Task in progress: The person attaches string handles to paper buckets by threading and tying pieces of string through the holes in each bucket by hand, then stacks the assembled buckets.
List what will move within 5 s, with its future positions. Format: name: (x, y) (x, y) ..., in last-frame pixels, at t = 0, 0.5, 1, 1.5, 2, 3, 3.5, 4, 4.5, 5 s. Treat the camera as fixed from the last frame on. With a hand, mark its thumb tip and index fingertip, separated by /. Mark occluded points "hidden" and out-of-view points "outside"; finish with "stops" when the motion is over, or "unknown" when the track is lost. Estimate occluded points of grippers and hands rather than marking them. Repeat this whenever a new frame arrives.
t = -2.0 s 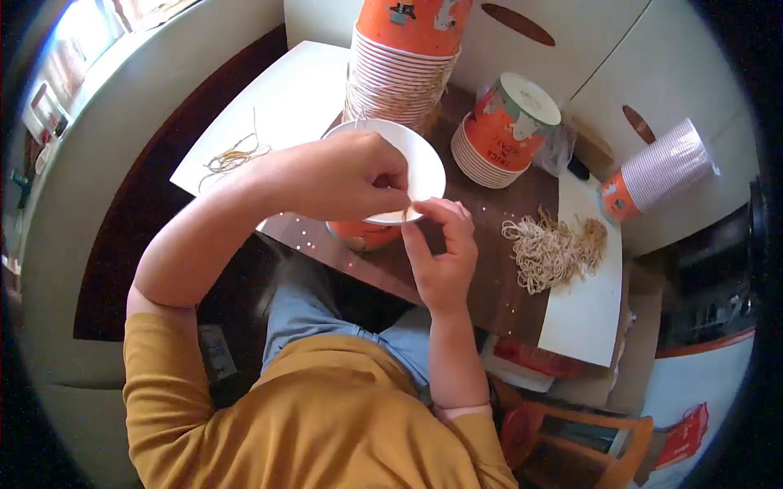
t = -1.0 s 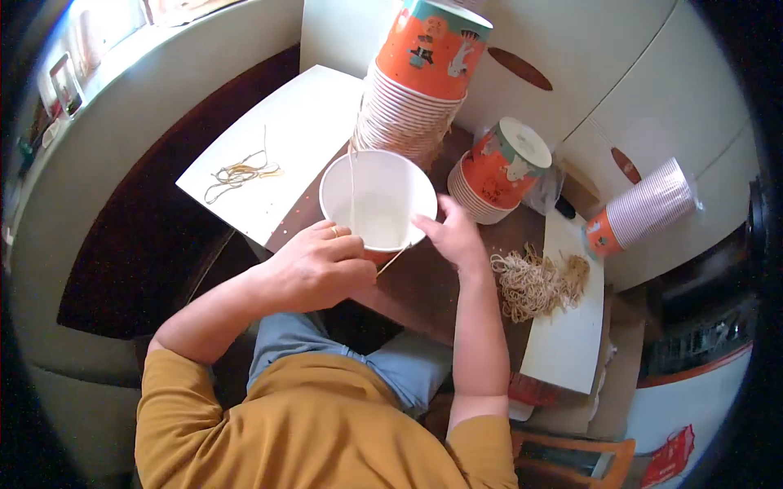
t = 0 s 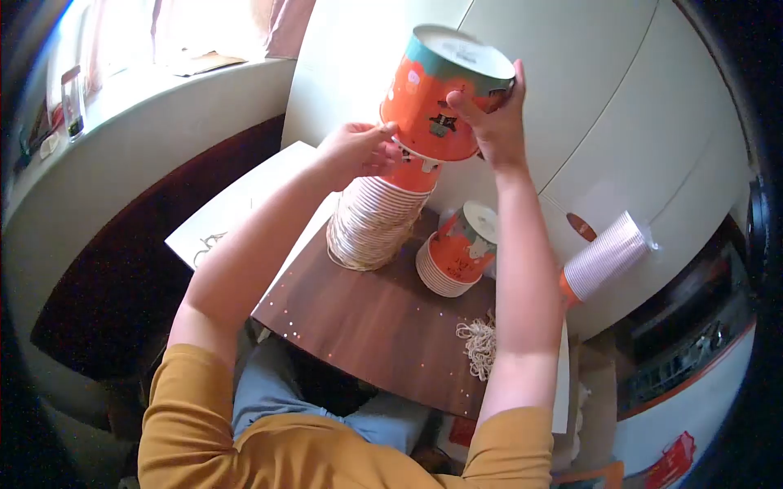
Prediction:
orange paper bucket: (445, 95) (409, 142) stops
orange paper bucket: (466, 242) (464, 242) (475, 233) (476, 233) (576, 181) (400, 312) stops
beige string: hidden hidden hidden hidden hidden (495, 305) (537, 278) (527, 269) (451, 348) (458, 339)
left hand: (392, 125)/(393, 140) (433, 235)/(438, 232) (361, 321)/(353, 380) (344, 290)/(333, 359) (359, 316)/(354, 370) (404, 327)/(420, 308) (519, 294)/(507, 303) (524, 267)/(509, 277) (389, 312)/(391, 308) (403, 341)/(410, 337)
right hand: (449, 97)/(513, 69) (453, 197)/(464, 193) (493, 229)/(504, 218) (504, 222)/(511, 215) (614, 208)/(616, 207) (498, 295)/(498, 296) (565, 270)/(561, 275) (543, 265)/(542, 258) (464, 346)/(466, 342) (469, 341)/(472, 338)

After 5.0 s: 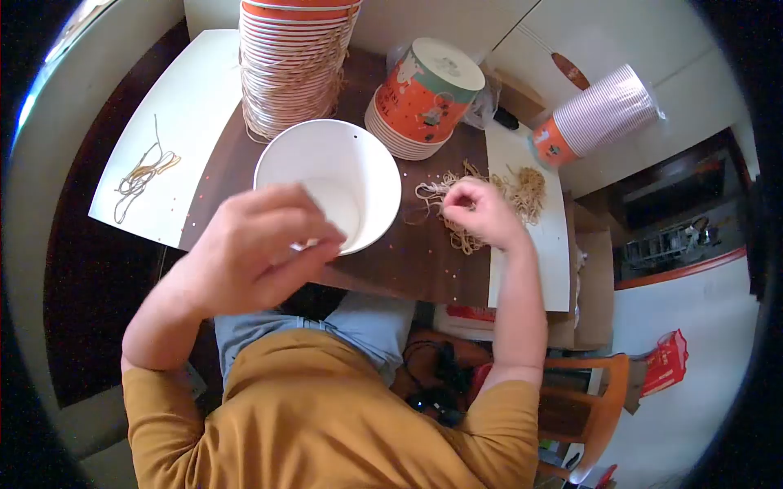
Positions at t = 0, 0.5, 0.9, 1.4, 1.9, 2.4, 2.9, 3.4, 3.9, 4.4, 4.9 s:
orange paper bucket: (328, 186) (328, 186) (328, 186) (328, 186) (327, 190) (362, 212) (367, 222) stops
beige string: (428, 210) (524, 159) (493, 180) (385, 237) (387, 169) (366, 217) (321, 191) (317, 190) stops
left hand: (322, 251)/(329, 243) (484, 197)/(476, 194) (364, 206)/(364, 219) (379, 212)/(371, 213) (350, 117)/(353, 96) (302, 202)/(299, 167) (291, 187)/(300, 176) (292, 190)/(299, 180) (292, 189)/(299, 182) (294, 189)/(303, 179) (295, 197)/(301, 186)
right hand: (445, 213)/(449, 208) (572, 150)/(559, 147) (621, 176)/(612, 176) (430, 218)/(418, 128) (387, 165)/(385, 166) (361, 194)/(361, 200) (326, 188)/(329, 196) (324, 185)/(327, 195) (322, 185)/(325, 195) stops

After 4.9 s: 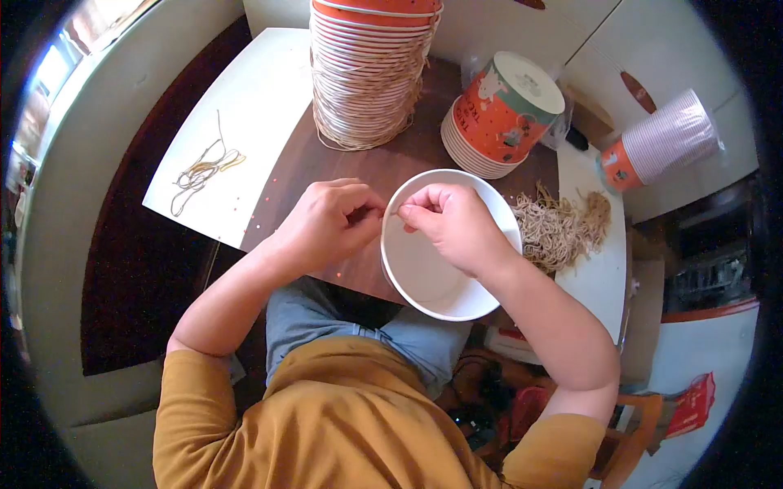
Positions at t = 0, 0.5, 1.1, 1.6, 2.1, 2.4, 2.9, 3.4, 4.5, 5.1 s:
orange paper bucket: (449, 244) (449, 245) (447, 219) (435, 199) (426, 209) (423, 218) (417, 205) (373, 185) (380, 184) (355, 182)
beige string: (393, 214) (388, 213) (393, 247) (399, 274) (388, 277) (381, 289) (374, 263) (359, 256) (366, 253) (369, 254)
left hand: (374, 217)/(381, 205) (381, 221)/(385, 205) (354, 277)/(358, 274) (387, 276)/(402, 262) (374, 283)/(380, 274) (363, 284)/(376, 273) (363, 277)/(366, 263) (355, 261)/(342, 245) (360, 267)/(361, 256) (348, 271)/(347, 266)
right hand: (400, 210)/(402, 222) (392, 213)/(396, 221) (427, 284)/(429, 262) (391, 303)/(390, 291) (409, 281)/(405, 268) (399, 300)/(401, 295) (378, 275)/(385, 261) (366, 258)/(357, 248) (377, 250)/(368, 243) (397, 240)/(383, 240)

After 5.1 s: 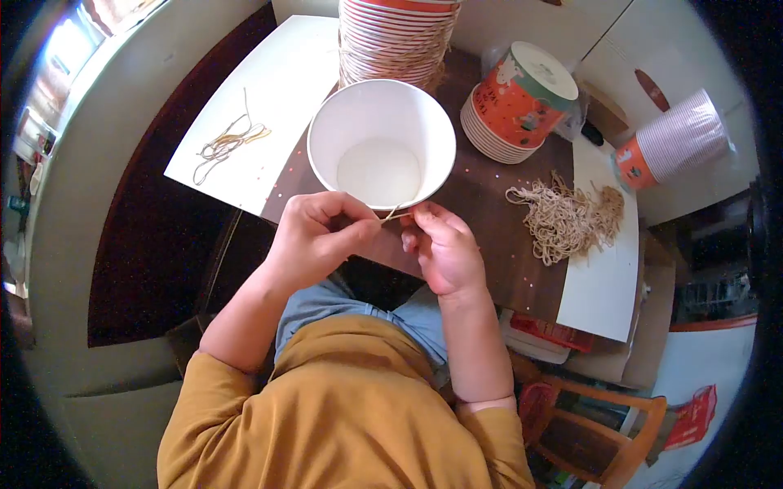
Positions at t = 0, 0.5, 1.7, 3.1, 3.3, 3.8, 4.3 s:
orange paper bucket: (380, 147) (375, 142) (420, 165) (420, 165) (430, 170) (457, 204) (458, 205)
beige string: (390, 216) (382, 220) (430, 208) (413, 160) (471, 191) (415, 192) (403, 184)
left hand: (369, 228)/(369, 225) (379, 244)/(376, 242) (418, 218)/(405, 242) (391, 150)/(382, 136) (395, 130)/(396, 112) (380, 187)/(389, 177) (381, 184)/(389, 175)
right hand: (418, 206)/(404, 206) (385, 230)/(393, 200) (401, 249)/(389, 200) (419, 167)/(419, 160) (432, 135)/(432, 142) (418, 185)/(422, 194) (411, 184)/(413, 191)

